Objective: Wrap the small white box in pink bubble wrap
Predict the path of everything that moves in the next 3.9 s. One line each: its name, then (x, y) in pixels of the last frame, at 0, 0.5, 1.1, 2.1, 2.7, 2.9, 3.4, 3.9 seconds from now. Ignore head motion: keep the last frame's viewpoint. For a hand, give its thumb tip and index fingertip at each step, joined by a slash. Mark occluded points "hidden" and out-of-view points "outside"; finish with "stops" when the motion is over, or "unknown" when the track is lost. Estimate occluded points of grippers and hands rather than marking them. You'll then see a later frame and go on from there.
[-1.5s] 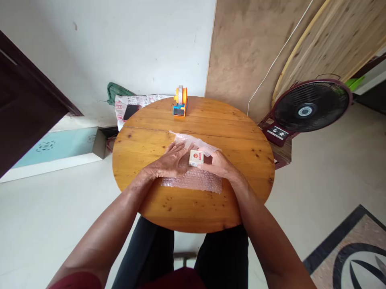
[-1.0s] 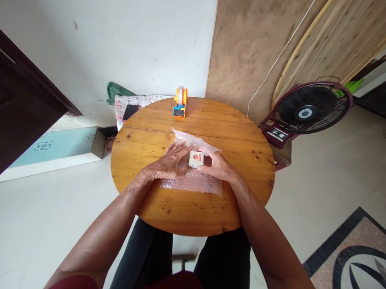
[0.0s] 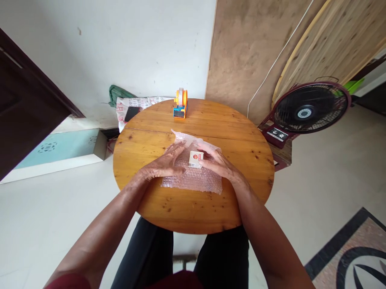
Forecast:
pink bubble wrap sheet: (193, 167) (193, 167) (201, 156) (197, 144) (196, 144) (196, 143) (199, 148) (199, 146)
left hand: (184, 170)/(189, 144) (185, 190)/(193, 182) (189, 177)/(191, 178) (192, 163)/(197, 162) (194, 160)/(196, 159) (195, 159)/(195, 159) (196, 157)/(195, 158) (196, 155)/(193, 153)
right hand: (198, 163)/(196, 145) (210, 147)/(202, 139) (197, 166)/(196, 151) (198, 161)/(195, 151) (201, 156)/(196, 150) (209, 150)/(199, 149) (206, 156)/(208, 158) (208, 153)/(212, 157)

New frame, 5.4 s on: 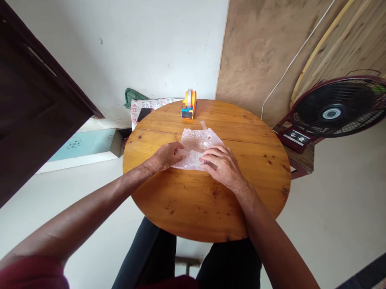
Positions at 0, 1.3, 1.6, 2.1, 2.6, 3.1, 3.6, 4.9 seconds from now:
pink bubble wrap sheet: (197, 150) (204, 150) (205, 149) (211, 153) (209, 153) (207, 150) (205, 149) (199, 147)
left hand: (184, 156)/(183, 150) (199, 157)/(197, 155) (200, 160)/(202, 161) (200, 161)/(201, 164) (201, 164)/(205, 162) (201, 164)/(205, 162) (201, 165)/(203, 165) (204, 164)/(201, 154)
right hand: (202, 163)/(200, 163) (200, 164)/(200, 164) (203, 164)/(201, 163) (217, 157)/(217, 153) (216, 159)/(221, 156) (214, 162)/(219, 166) (209, 153)/(212, 159) (208, 163)/(198, 156)

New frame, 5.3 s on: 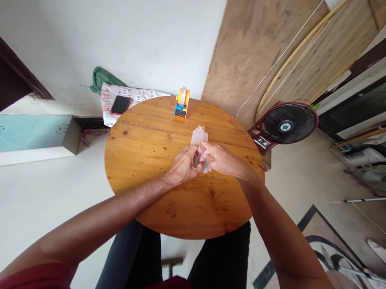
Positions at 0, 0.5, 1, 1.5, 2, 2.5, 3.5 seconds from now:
right hand: (209, 161)/(199, 157) (212, 150)/(214, 153) (208, 144)/(211, 151) (206, 143)/(211, 152) (205, 147)/(202, 147) (201, 150)/(198, 150) (202, 146)/(204, 144)

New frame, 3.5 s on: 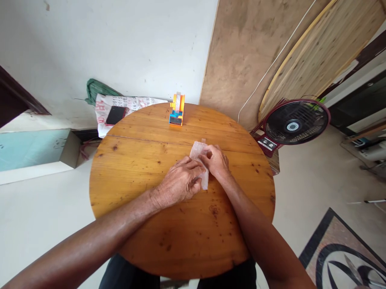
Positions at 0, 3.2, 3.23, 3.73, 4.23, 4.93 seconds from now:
right hand: (200, 156)/(203, 153) (206, 150)/(208, 152) (205, 150)/(208, 152) (204, 149)/(207, 143) unknown

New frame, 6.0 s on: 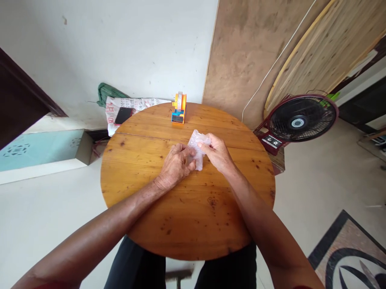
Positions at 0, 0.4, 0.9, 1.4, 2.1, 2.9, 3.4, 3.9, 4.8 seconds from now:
pink bubble wrap sheet: (197, 149) (195, 155) (196, 162) (197, 166) (193, 166) (190, 158) (193, 159) stops
left hand: (194, 161)/(195, 155) (192, 161)/(189, 146) (192, 161)/(192, 154) (191, 163)/(195, 160) (184, 174)/(194, 157) (194, 156)/(195, 153) (198, 165)/(202, 155) stops
right hand: (198, 144)/(203, 147) (198, 155)/(199, 156) (197, 162)/(193, 162) (198, 165)/(194, 163) (202, 170)/(192, 165) (191, 168)/(191, 152) (197, 162)/(198, 147) (198, 163)/(195, 152) (206, 156)/(207, 142)

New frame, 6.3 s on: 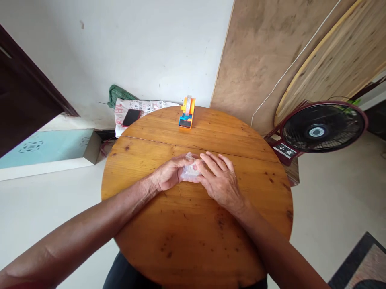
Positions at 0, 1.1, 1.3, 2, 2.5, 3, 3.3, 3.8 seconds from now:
pink bubble wrap sheet: (189, 170) (200, 174) stops
left hand: (197, 162)/(201, 159) (199, 172)/(204, 162) (200, 180)/(208, 171) (193, 171)/(200, 166) (196, 182)/(204, 177) (201, 183)/(205, 170) (199, 183)/(205, 173) (198, 183)/(202, 157)
right hand: (199, 176)/(194, 165) (202, 181)/(204, 160) (201, 182)/(204, 160) (204, 190)/(203, 160) (204, 189)/(203, 166) (203, 186)/(203, 166) (203, 187)/(203, 167) (205, 186)/(203, 161)

